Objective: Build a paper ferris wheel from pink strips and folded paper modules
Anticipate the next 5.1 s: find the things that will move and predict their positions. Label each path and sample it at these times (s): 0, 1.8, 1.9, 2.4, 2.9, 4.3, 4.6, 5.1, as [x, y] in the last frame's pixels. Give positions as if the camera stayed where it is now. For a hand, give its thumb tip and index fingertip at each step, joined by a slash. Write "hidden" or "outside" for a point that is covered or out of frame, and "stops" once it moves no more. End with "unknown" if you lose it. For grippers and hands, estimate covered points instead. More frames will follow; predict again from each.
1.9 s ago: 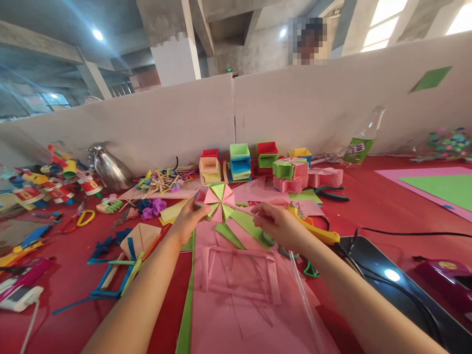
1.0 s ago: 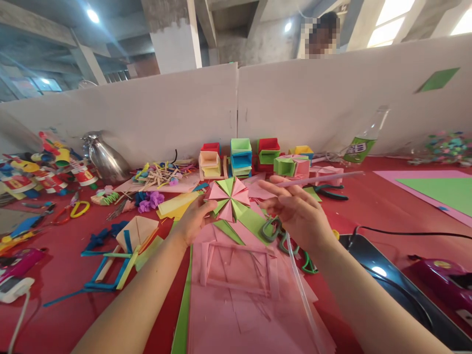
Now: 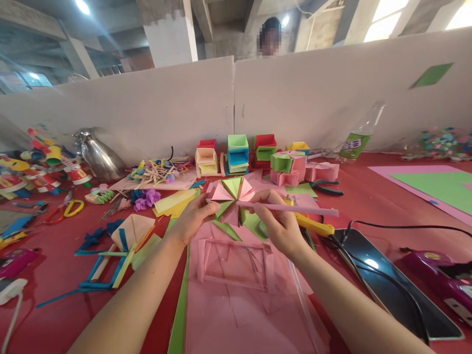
pink rolled paper axle stick: [288, 207] [280, 217] [279, 215] [274, 216] [275, 221] [270, 212] [272, 197] [266, 200]
right hand: [256, 201]/[254, 207] [249, 206]/[245, 204] [248, 206]/[248, 205] [246, 205]/[248, 203] [250, 208]/[248, 204] [250, 205]/[244, 200] [256, 195]/[254, 193] [259, 197]/[257, 198]

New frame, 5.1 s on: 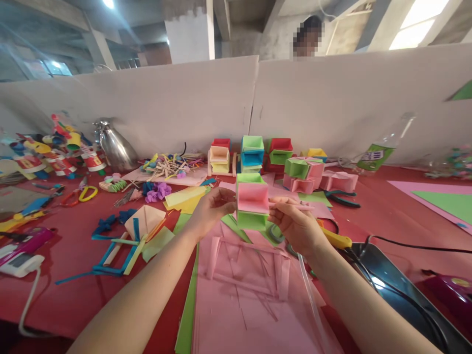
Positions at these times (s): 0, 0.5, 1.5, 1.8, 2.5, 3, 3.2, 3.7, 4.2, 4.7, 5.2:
pink and green paper wheel: [252, 202] [259, 202] [246, 199] [245, 199] [247, 199] [249, 204] [247, 205] [247, 205] [250, 212] [256, 213] [257, 213]
pink rolled paper axle stick: [284, 206] [287, 203] [276, 202] [274, 202] [272, 205] [268, 204] [267, 204] [268, 206] [266, 213] [233, 211] [237, 210]
left hand: [239, 203]/[235, 197] [243, 207]/[238, 199] [237, 211]/[236, 195] [235, 207]/[234, 200] [235, 208]/[237, 200] [236, 208]/[232, 207] [237, 209]/[232, 205] [239, 210]/[236, 206] [238, 213]/[235, 209] stops
right hand: [277, 202]/[274, 202] [277, 200]/[273, 203] [278, 201]/[276, 203] [275, 206]/[275, 203] [270, 208]/[270, 206] [270, 206]/[268, 206] [268, 206]/[267, 207] [267, 207]/[268, 206] [265, 213]/[267, 213] [267, 204]/[276, 218] [268, 204]/[276, 217]

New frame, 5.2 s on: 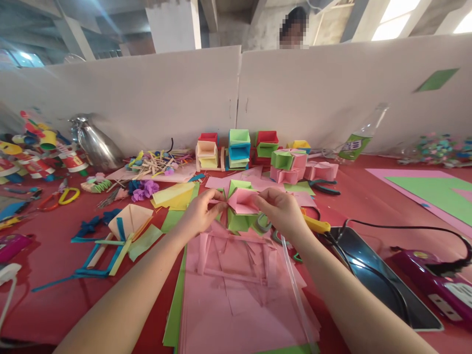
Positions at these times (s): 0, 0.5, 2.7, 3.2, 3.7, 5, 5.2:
pink and green paper wheel: [242, 205] [238, 199] hidden [329, 253] [320, 261] [235, 217] [237, 219]
pink rolled paper axle stick: [223, 203] [255, 196] hidden [284, 228] [280, 241] [210, 216] [220, 218]
pink paper strip stand: [237, 257] [237, 257] [226, 236] [213, 219] [225, 242] stops
left hand: [227, 204]/[224, 203] [221, 194]/[218, 193] [200, 243]/[201, 249] [198, 230]/[202, 241] [198, 237]/[203, 242] unknown
right hand: [252, 195]/[260, 206] [260, 203]/[257, 204] unknown

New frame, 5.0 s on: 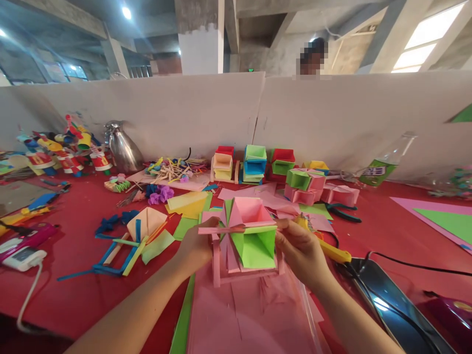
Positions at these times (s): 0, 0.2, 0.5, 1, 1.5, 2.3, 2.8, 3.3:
pink and green paper wheel: [251, 234] [252, 236] [259, 239] [254, 238] [251, 243] [242, 243] stops
pink rolled paper axle stick: [225, 230] [234, 233] [235, 234] [234, 230] [231, 234] stops
right hand: [272, 231]/[265, 231] [277, 232]/[272, 232] [281, 233]/[277, 234] [276, 233]/[272, 233] [275, 235]/[269, 236] [276, 240]/[271, 240] [276, 244]/[270, 238] [275, 242]/[266, 235]

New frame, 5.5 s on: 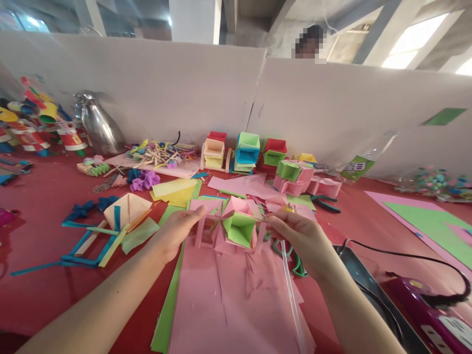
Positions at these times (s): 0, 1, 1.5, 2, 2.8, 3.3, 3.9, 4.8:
pink and green paper wheel: [239, 226] [242, 228] [239, 228] [241, 227] [240, 223] [236, 222] [238, 216] [232, 218]
left hand: [207, 208]/[211, 222] [210, 207]/[218, 216] [209, 206]/[218, 218] [210, 207]/[219, 219] [208, 203]/[214, 222] [204, 205]/[198, 207] [218, 213]/[221, 219] [212, 217]/[217, 215]
right hand: [268, 215]/[267, 223] [256, 221]/[247, 214] [248, 213]/[235, 214] [249, 211]/[237, 212] [250, 208]/[238, 207] [267, 211]/[260, 201] [247, 200]/[241, 206] [244, 198]/[235, 199]

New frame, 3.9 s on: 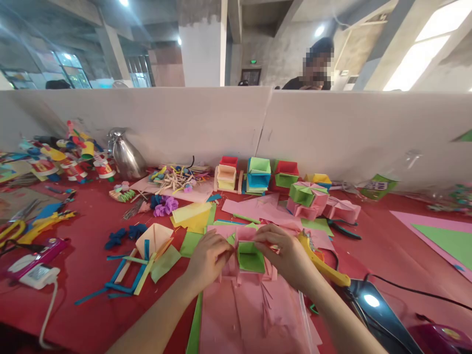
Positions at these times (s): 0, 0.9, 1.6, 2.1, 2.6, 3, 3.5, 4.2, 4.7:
pink and green paper wheel: [250, 255] [245, 255] [243, 257] [242, 257] [239, 259] [239, 261] [238, 261] [240, 259] hidden
pink rolled paper axle stick: [228, 253] [228, 253] [228, 253] [259, 250] [257, 251] [257, 253] [256, 252] [261, 254] hidden
pink paper strip stand: [242, 271] [242, 271] [242, 271] [240, 267] [240, 269] [240, 270] [239, 269] [242, 271] [261, 273]
left hand: [231, 249]/[235, 255] [226, 253]/[231, 251] [223, 253]/[217, 235] [217, 247]/[218, 260] [217, 244]/[220, 251] [219, 247]/[225, 252] [220, 248]/[221, 254] [219, 246]/[214, 242] [267, 260]/[268, 262]
right hand: [258, 241]/[253, 247] [255, 239]/[247, 239] [284, 248]/[273, 241] [274, 252]/[266, 252] [271, 251]/[267, 250] [273, 251]/[269, 252] [274, 258]/[267, 251] [274, 256]/[270, 254] [276, 262]/[268, 258]

